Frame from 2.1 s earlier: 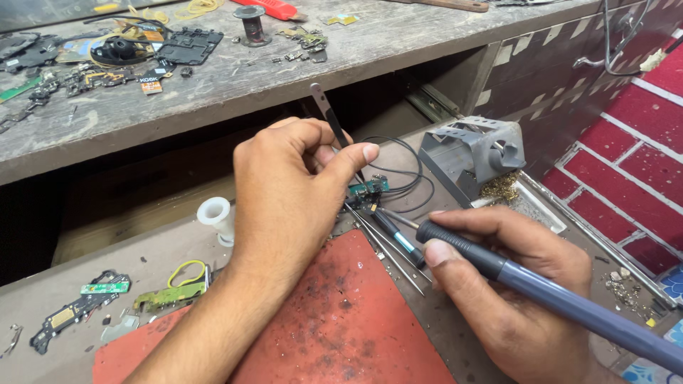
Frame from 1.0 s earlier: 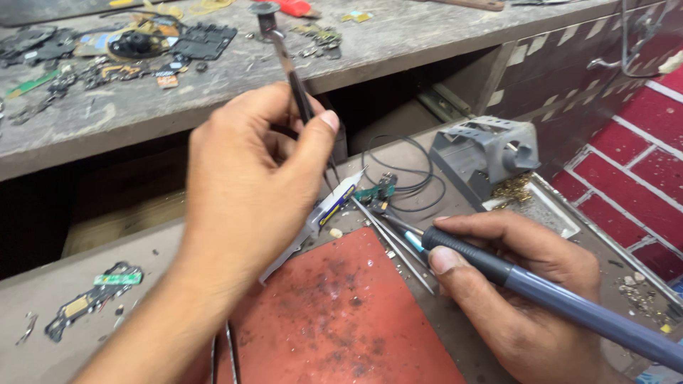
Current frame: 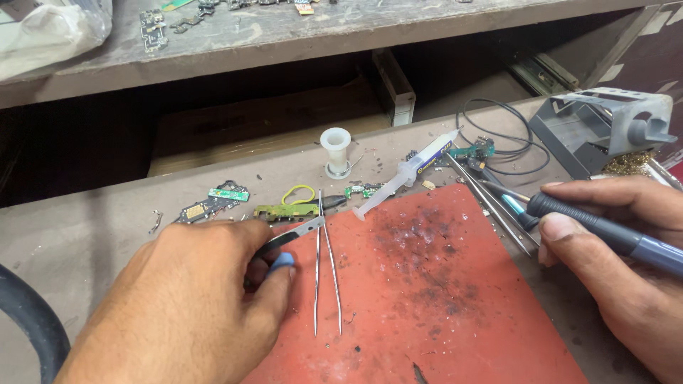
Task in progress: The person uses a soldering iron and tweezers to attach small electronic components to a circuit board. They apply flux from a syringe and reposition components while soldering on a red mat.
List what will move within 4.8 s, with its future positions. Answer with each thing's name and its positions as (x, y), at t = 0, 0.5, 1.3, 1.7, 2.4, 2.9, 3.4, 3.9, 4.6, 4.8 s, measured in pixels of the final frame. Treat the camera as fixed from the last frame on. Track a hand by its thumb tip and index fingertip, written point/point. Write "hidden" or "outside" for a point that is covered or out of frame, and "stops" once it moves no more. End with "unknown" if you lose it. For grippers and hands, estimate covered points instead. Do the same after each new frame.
blue-grey soldering iron: (638, 245) (629, 257) (618, 256) (618, 259) (605, 284) (609, 291) (616, 292) (611, 288) (621, 289) (649, 290)
black tweezers: (280, 241) (319, 209) (175, 246) (194, 223) (278, 253) (391, 246) (385, 265) (389, 257) (367, 198) (408, 209)
blue plastic brush: (282, 262) (324, 322) (171, 346) (175, 309) stops
silver tweezers: (324, 261) (334, 323) (194, 366) (222, 311) stops
flux syringe: (408, 171) (408, 171) (408, 171) (408, 171) (408, 171) (408, 171) (408, 171) (408, 171) (402, 169) (432, 182)
narrow green circuit strip: (259, 286) (259, 286) (259, 286) (259, 286) (345, 276) (428, 266) (417, 288) (409, 271) (394, 258) (394, 258)
left hand: (279, 271)/(260, 263) (338, 240)/(289, 251) (214, 280)/(175, 261) (213, 256)/(196, 223) (289, 272)/(286, 263) (410, 251)/(433, 225) (378, 291)/(398, 260) (378, 277)/(380, 258) (373, 210)/(346, 217) (412, 224)/(383, 233)
right hand: (553, 224)/(550, 196) (544, 233)/(540, 205) (535, 238)/(533, 210) (538, 243)/(527, 223) (520, 261)/(513, 242) (524, 261)/(521, 244) (528, 259)/(525, 244) (525, 260)/(523, 243) (532, 258)/(531, 240) (560, 251)/(549, 229)

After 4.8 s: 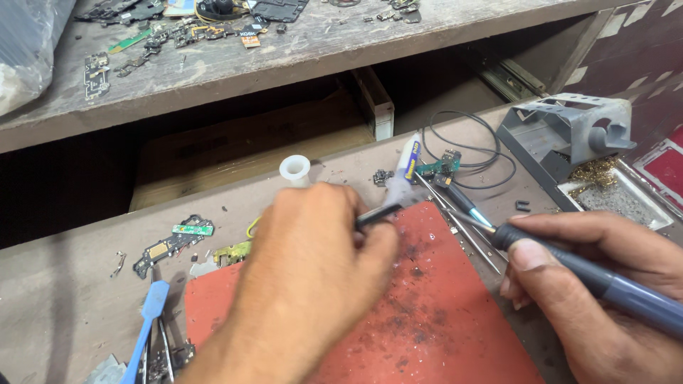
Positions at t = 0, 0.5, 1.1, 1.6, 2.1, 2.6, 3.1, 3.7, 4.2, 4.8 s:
blue-grey soldering iron: (608, 286) (602, 287) (598, 285) (596, 284) (594, 282) (593, 284) (594, 283) (595, 284) stops
black tweezers: (374, 217) (314, 196) (341, 217) (336, 207) (380, 231) (201, 186) (149, 211) (124, 203) (282, 228) (359, 240)
green charging-port board: (334, 214) (346, 212) (348, 206) (360, 211) (376, 218) (362, 224) stops
dark circuit board with gold pad: (165, 247) (165, 247) (165, 247) (165, 247) (165, 247) (171, 241) (175, 235) (163, 232) (324, 257) (376, 282)
left hand: (377, 231)/(351, 242) (314, 208)/(324, 189) (321, 234)/(322, 226) (326, 219)/(324, 204) (354, 252)/(353, 217) (194, 205)/(216, 181) (157, 251)/(144, 218) (141, 234)/(135, 225) (282, 258)/(303, 238) (345, 262)/(351, 247)
right hand: (524, 250)/(514, 229) (519, 252)/(510, 231) (513, 251)/(508, 228) (513, 250)/(507, 228) (512, 252)/(506, 227) (512, 252)/(505, 228) (513, 249)/(506, 229) (514, 252)/(506, 231) (508, 254)/(503, 233) (509, 256)/(507, 234)

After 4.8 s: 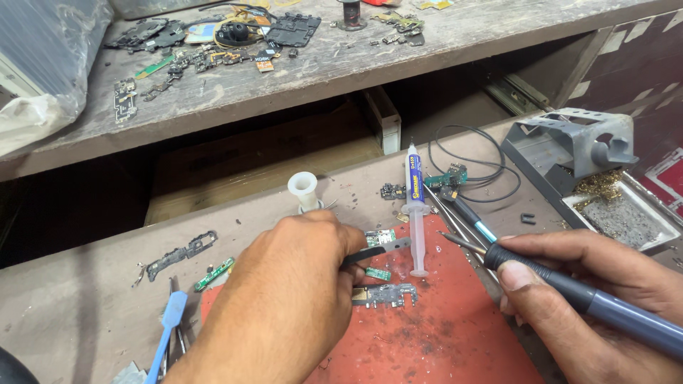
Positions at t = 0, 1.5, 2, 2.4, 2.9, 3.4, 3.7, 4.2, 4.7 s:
blue-grey soldering iron: (593, 303) (646, 298) (597, 296) (578, 308) (548, 287) (535, 285) (510, 273) (509, 284) (507, 282)
black tweezers: (365, 254) (428, 217) (384, 263) (337, 200) (329, 227) (333, 232) stops
flux syringe: (415, 208) (424, 194) (420, 202) stops
dark circuit board with gold pad: (382, 295) (382, 295) (392, 282) (384, 290) stops
left hand: (352, 276)/(358, 261) (422, 250)/(427, 236) (383, 293)/(374, 266) (340, 231)/(357, 217) (349, 245)/(341, 249) (350, 244)/(340, 251) (350, 247)/(343, 251) (349, 247)/(339, 254) (348, 247)/(330, 259)
right hand: (511, 271)/(510, 249) (576, 250)/(566, 219) (527, 260)/(512, 235) (490, 292)/(491, 257) (467, 284)/(461, 262) (458, 291)/(459, 276) (443, 282)/(445, 271) (439, 289)/(439, 277) (439, 287)/(441, 275)

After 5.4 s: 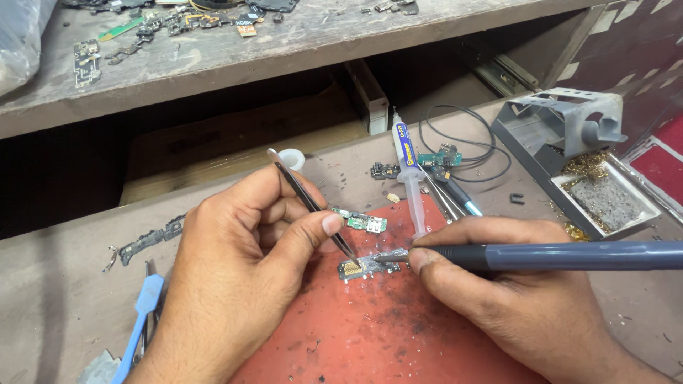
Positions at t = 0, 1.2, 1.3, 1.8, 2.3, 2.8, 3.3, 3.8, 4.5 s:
blue-grey soldering iron: (491, 257) (495, 257) (493, 257) (493, 257) (492, 259) (493, 259) (561, 240) (642, 216) outside
black tweezers: (313, 207) (310, 207) (309, 207) (310, 207) (309, 208) (310, 208) (309, 208) (344, 190) (505, 200)
left hand: (332, 220)/(322, 224) (329, 220)/(324, 222) (328, 222)/(323, 224) (328, 222)/(325, 221) (328, 221)/(323, 223) (328, 224)/(323, 223) (326, 222)/(321, 224) (364, 210)/(354, 212) (449, 230)/(443, 230)
right hand: (426, 263)/(425, 255) (427, 263)/(426, 254) (427, 263)/(425, 255) (427, 263)/(425, 253) (427, 264)/(425, 254) (426, 265)/(424, 256) (477, 226)/(475, 229) (546, 191)/(530, 194) (643, 171)/(617, 172)

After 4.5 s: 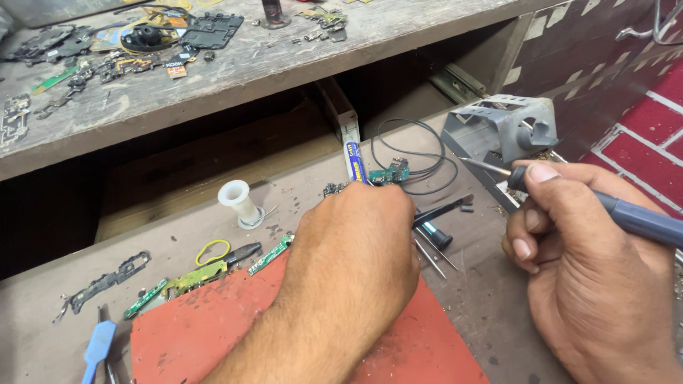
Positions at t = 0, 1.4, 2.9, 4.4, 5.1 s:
blue-grey soldering iron: (619, 214) (555, 129) (522, 153) (460, 250) (437, 255)
black tweezers: (435, 212) (249, 221) (406, 174) (322, 278) (321, 290)
dark circuit board with gold pad: (327, 287) (327, 287) hidden (343, 280) (342, 283)
left hand: (386, 247)/(382, 246) (281, 254)/(290, 263) (358, 218)/(360, 204) (318, 295)/(325, 276) (313, 312)/(325, 283)
right hand: (546, 176)/(527, 177) (461, 179)/(477, 174) (451, 144)/(444, 151) (391, 252)/(384, 238) (374, 254)/(362, 220)

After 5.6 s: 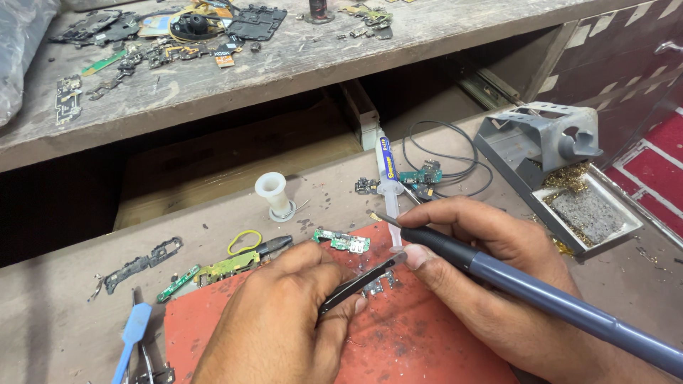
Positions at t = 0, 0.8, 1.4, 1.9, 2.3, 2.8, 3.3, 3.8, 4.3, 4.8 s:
blue-grey soldering iron: (477, 263) (478, 264) (496, 253) (511, 243) (501, 251) (496, 255) (493, 248) (488, 257) (495, 214) (466, 225)
black tweezers: (354, 285) (355, 288) (278, 196) (322, 262) (327, 269) (325, 271) (338, 268) (359, 250) (305, 214) (339, 228)
flux syringe: (390, 188) (390, 188) (390, 188) (390, 188) (390, 188) (390, 188) (390, 188) (390, 188) (390, 188) (396, 166)
dark circuit board with gold pad: (376, 284) (376, 284) (356, 286) (360, 284) (362, 284) (364, 285) (377, 259) (394, 246) (350, 231) hidden
left hand: (346, 313)/(350, 290) (348, 308)/(357, 290) (289, 226)/(313, 210) (330, 292)/(328, 255) (332, 305)/(321, 267) (331, 305)/(319, 279) (356, 294)/(354, 286) (378, 262)/(388, 224) (326, 226)/(324, 200) (340, 248)/(321, 238)
right hand: (415, 258)/(400, 226) (413, 257)/(400, 226) (424, 245)/(417, 209) (441, 232)/(433, 200) (433, 241)/(424, 207) (427, 245)/(418, 212) (417, 259)/(403, 210) (403, 269)/(399, 212) (417, 223)/(400, 179) (416, 227)/(404, 188)

